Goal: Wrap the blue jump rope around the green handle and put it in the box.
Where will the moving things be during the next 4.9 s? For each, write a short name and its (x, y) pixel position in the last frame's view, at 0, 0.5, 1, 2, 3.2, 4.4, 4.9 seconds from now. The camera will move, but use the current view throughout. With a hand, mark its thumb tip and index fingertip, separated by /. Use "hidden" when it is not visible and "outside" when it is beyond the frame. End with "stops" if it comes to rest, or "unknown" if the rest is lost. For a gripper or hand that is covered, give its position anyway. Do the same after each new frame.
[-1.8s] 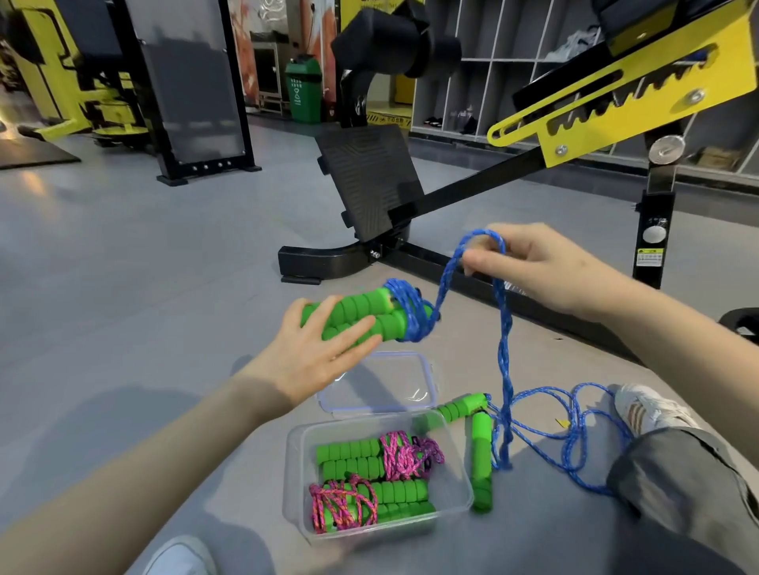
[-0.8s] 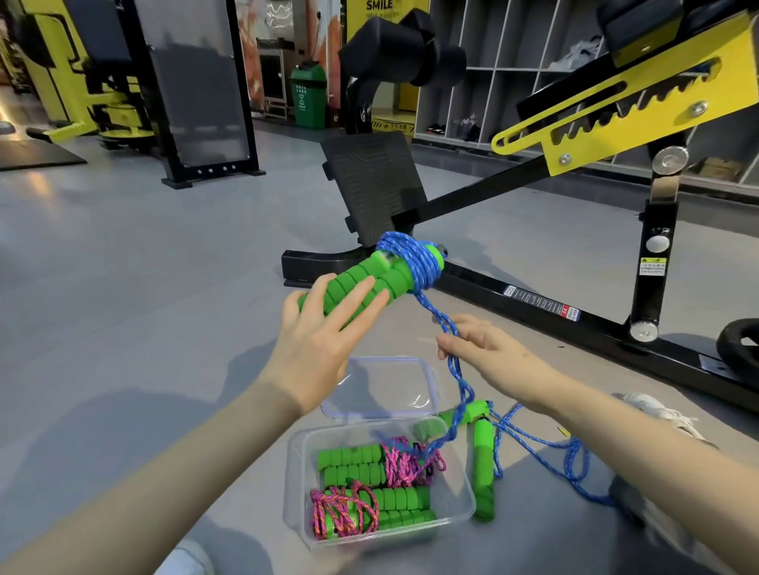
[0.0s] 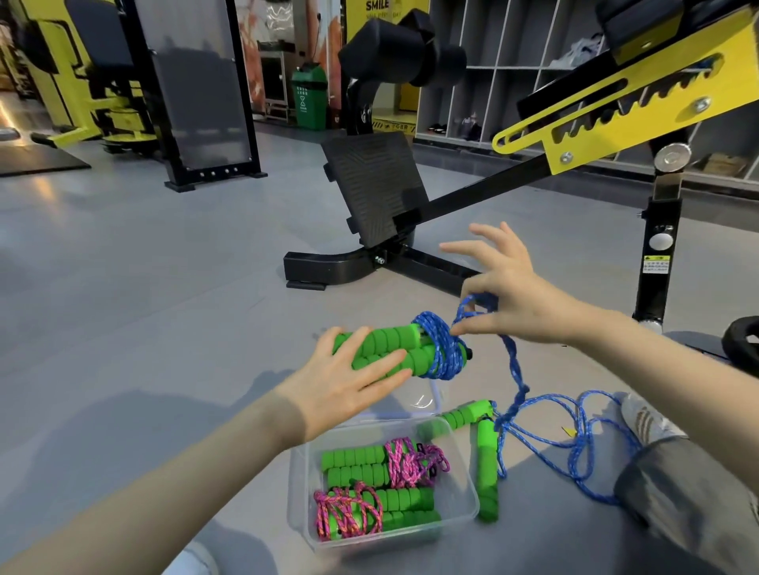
blue jump rope with green handles: (403, 350) (450, 387) (417, 309) (397, 314) (408, 316) (401, 329) (399, 322)
left hand: (350, 371)/(400, 356) (392, 405)/(436, 396) (349, 356)/(403, 320) (339, 350)/(392, 319) (367, 341)/(406, 323) (366, 357)/(405, 337) (359, 348)/(397, 330)
right hand: (445, 338)/(473, 323) (464, 336)/(460, 336) (466, 342)/(440, 330) (438, 345)/(432, 355) (431, 297)/(456, 296) (430, 320)/(427, 323) (423, 311)/(424, 305)

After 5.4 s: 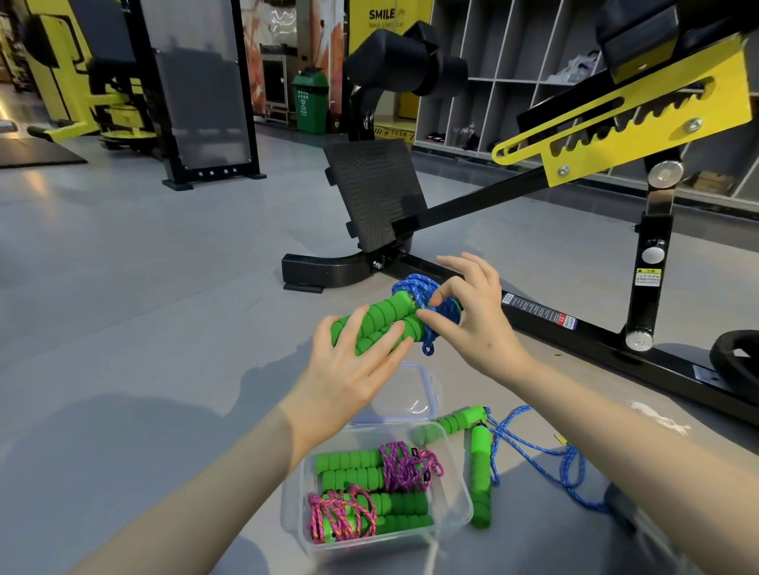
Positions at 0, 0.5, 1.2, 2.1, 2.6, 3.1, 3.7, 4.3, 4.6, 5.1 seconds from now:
blue jump rope with green handles: (396, 318) (384, 308) (395, 343) (402, 490) (395, 498) (392, 502) (391, 433) stops
left hand: (362, 342)/(397, 326) (346, 338)/(382, 317) (347, 383)/(394, 353) (355, 520)/(396, 501) (361, 551)/(391, 508) (356, 539)/(380, 495) (341, 544)/(375, 489) (292, 501)/(296, 491) (352, 561)/(326, 557) (302, 499)/(314, 501)
right hand: (419, 308)/(433, 306) (447, 289)/(443, 289) (454, 316)/(450, 316) (444, 507)/(428, 480) (431, 505)/(426, 508) (417, 571)/(430, 509) (395, 558)/(420, 504) (415, 506)/(455, 474) (421, 474)/(454, 438) (401, 492)/(433, 435)

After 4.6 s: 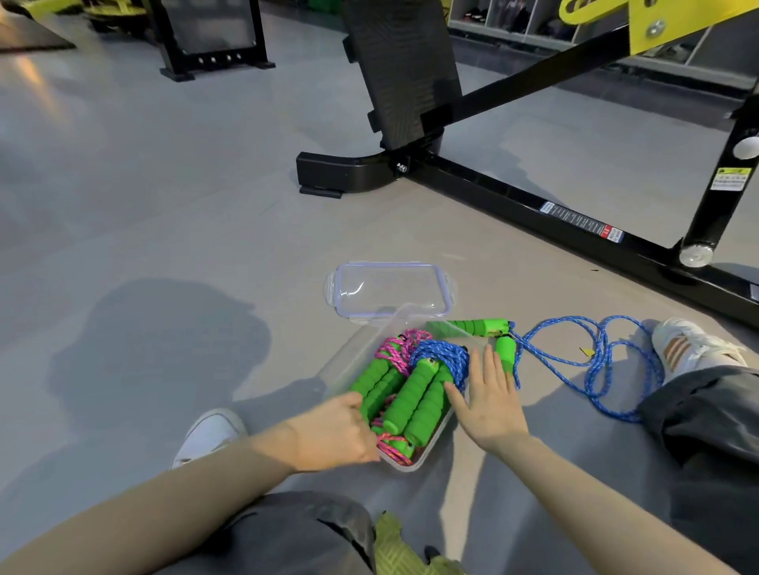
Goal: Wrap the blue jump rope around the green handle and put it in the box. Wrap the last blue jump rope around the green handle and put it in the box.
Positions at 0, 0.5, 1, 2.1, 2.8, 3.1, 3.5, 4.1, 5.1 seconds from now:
blue jump rope with green handles: (506, 341) (506, 341) (506, 341) (506, 341) (499, 347) (506, 348) (509, 360) (500, 380) (499, 450)
clear plastic box: (401, 387) (399, 383) (401, 384) (375, 372) stops
left hand: (374, 446)/(349, 441) (325, 392)/(337, 394) (345, 384)/(344, 361) (407, 351)/(412, 333) (505, 387)/(486, 319) (498, 378)/(506, 334) (504, 399)/(505, 355) (508, 462)/(491, 401) (463, 479)/(510, 441)
right hand: (444, 376)/(481, 344) (423, 391)/(458, 340) (403, 419)/(453, 363) (495, 370)/(481, 335) (513, 391)/(495, 360) (518, 363)/(514, 356) (531, 380)/(520, 357) (532, 391)/(518, 367) (526, 474)/(499, 420)

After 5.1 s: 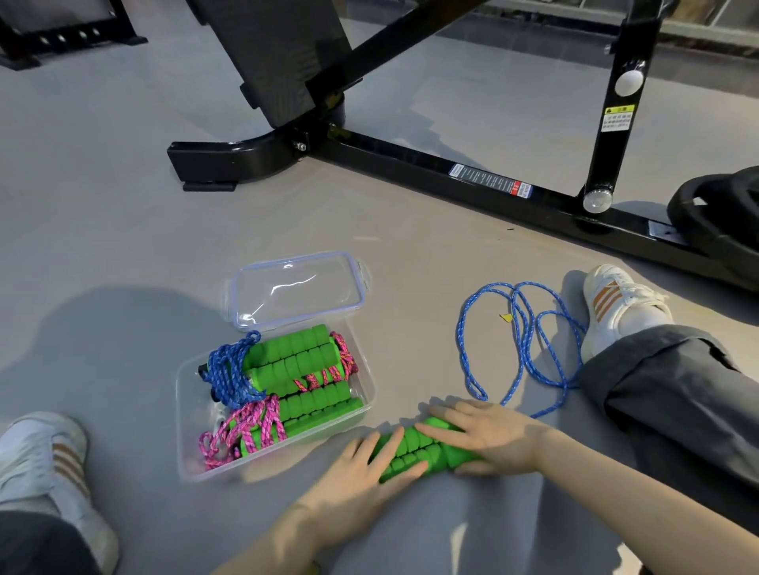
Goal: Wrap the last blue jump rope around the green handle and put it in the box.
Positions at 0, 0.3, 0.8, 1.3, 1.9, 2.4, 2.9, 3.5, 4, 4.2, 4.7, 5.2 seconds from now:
blue jump rope with green handles: (425, 447) (423, 446) (444, 384) (316, 276) (266, 254) (261, 238) (74, 131) outside (7, 117) (80, 148) (142, 117) (83, 115)
left hand: (386, 493)/(428, 441) (386, 486)/(426, 462) (383, 436)/(443, 392) (224, 317)/(319, 277) (183, 259)/(271, 253) (139, 246)/(244, 235) outside/(49, 128) outside outside outside/(20, 134) outside/(111, 109) outside/(106, 119)
right hand: (451, 470)/(421, 416) (452, 473)/(419, 421) (483, 406)/(450, 346) (366, 306)/(335, 231) (325, 289)/(295, 200) (369, 296)/(351, 279) (416, 196)/(433, 232) (360, 104)/(371, 149) (320, 163)/(310, 173) (322, 247)/(302, 199) (263, 192)/(249, 178) (229, 218)/(239, 226)

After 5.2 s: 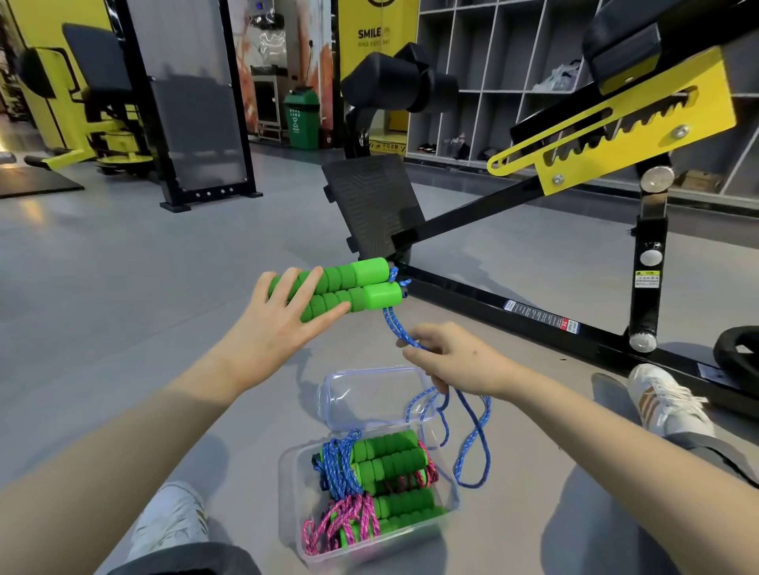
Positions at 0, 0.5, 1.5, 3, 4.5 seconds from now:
blue jump rope with green handles: (346, 289) (349, 308) (433, 302) (404, 334) (349, 292)
left hand: (279, 311)/(338, 285) (277, 325)/(342, 304) (371, 299)/(422, 302) (335, 320)/(392, 328) (293, 306)/(344, 289)
right hand: (402, 345)/(398, 349) (434, 288)/(428, 304) (472, 311)/(467, 310) (460, 245)/(454, 266) (448, 335)/(430, 339)

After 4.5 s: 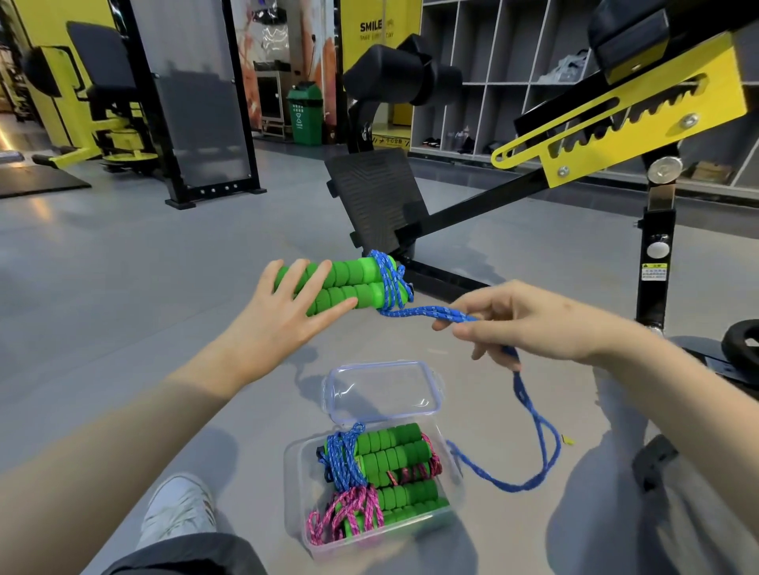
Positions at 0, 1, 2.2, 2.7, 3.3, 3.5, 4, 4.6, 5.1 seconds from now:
blue jump rope with green handles: (351, 285) (463, 317) (373, 295) (457, 332) (434, 287) (409, 277) (354, 275) (438, 348) (472, 314)
left hand: (296, 299)/(346, 283) (405, 320)/(449, 318) (329, 306)/(367, 298) (402, 334)/(444, 334) (377, 292)/(423, 288) (351, 289)/(398, 281) (301, 296)/(348, 277) (377, 341)/(427, 346) (414, 317)/(456, 315)
right hand: (449, 327)/(432, 331) (482, 271)/(475, 281) (477, 305)/(473, 329) (478, 262)/(487, 269) (464, 312)/(463, 328) (452, 314)/(430, 328) (445, 329)/(438, 350) (459, 244)/(460, 260) (496, 297)/(491, 309)

